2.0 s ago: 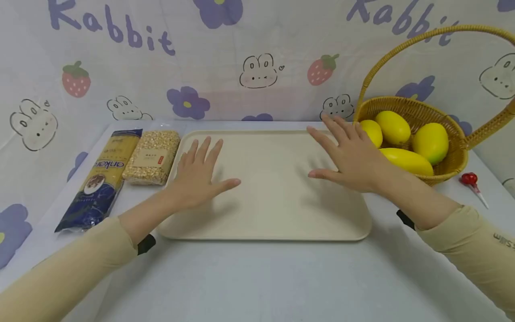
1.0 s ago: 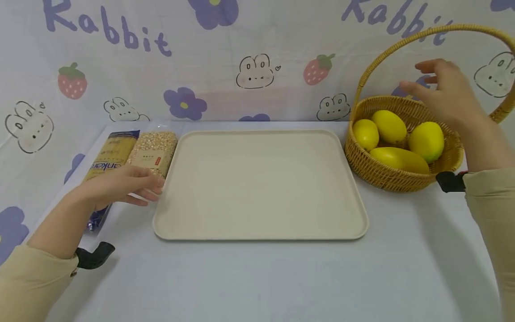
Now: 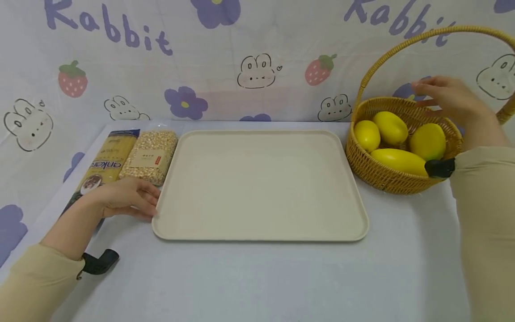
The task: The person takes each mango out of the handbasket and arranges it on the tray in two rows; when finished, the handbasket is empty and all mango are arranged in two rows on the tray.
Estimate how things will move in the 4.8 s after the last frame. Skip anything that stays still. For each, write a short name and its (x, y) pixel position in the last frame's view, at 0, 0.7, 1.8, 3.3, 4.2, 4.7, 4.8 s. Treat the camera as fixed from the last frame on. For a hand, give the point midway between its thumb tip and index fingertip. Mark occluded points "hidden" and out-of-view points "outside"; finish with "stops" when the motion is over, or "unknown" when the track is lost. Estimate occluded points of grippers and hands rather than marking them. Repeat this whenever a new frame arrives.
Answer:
small yellow mango: (391, 128) (391, 128) (392, 129) (347, 93) (273, 116) (256, 124) (253, 124)
right hand: (400, 95) (382, 108) (380, 123) (343, 90) (272, 109) (254, 114) (253, 115)

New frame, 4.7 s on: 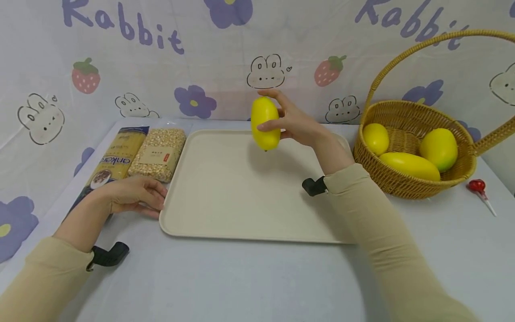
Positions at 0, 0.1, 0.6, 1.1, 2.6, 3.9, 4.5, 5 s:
small yellow mango: (266, 123) (263, 123) (251, 131) (248, 135) (243, 142) stops
right hand: (263, 114) (262, 115) (253, 124) (254, 129) (255, 134) (308, 80) (376, 62) (411, 74)

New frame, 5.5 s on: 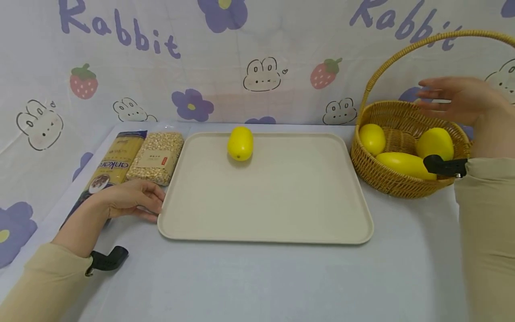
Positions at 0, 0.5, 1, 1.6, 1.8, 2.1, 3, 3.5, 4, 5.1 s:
yellow mango: (372, 139) (372, 139) (372, 139) (372, 139) (372, 139) (371, 139) (373, 139) (383, 124) (365, 111) (306, 122)
right hand: (410, 91) (380, 105) (370, 114) (367, 128) (366, 130) (365, 133) (367, 134) (372, 119) (357, 106) (303, 114)

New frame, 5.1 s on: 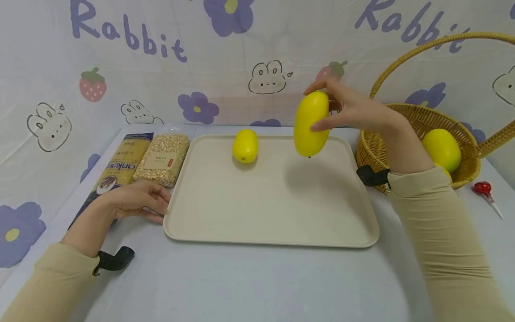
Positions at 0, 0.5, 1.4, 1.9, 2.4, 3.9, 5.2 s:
yellow mango: (311, 124) (295, 134) (277, 141) (277, 143) stops
right hand: (308, 116) (293, 125) (279, 130) (279, 133) (279, 133) (288, 122) (356, 78)

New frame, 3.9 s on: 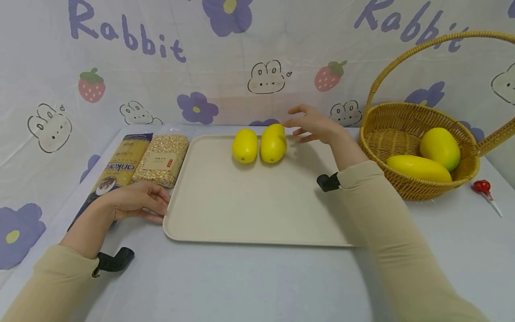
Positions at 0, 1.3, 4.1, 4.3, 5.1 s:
large yellow-green mango: (440, 149) (440, 149) (433, 147) (431, 148) (428, 122)
right hand: (288, 122) (355, 78) (412, 135) (407, 141) unknown

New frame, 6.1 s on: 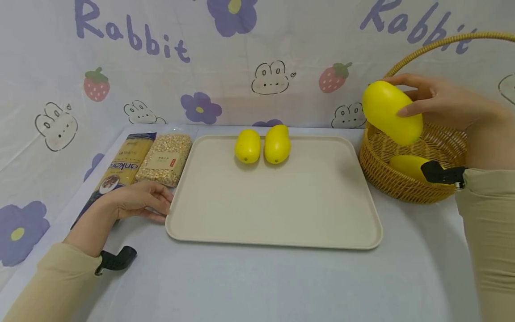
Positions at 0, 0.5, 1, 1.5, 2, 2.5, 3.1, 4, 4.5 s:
large yellow-green mango: (393, 113) (347, 128) (317, 140) (291, 151) (267, 173) (252, 190) (246, 198) stops
right hand: (381, 107) (338, 120) (312, 134) (288, 147) (269, 164) (253, 175) (247, 182) (246, 177) (248, 175)

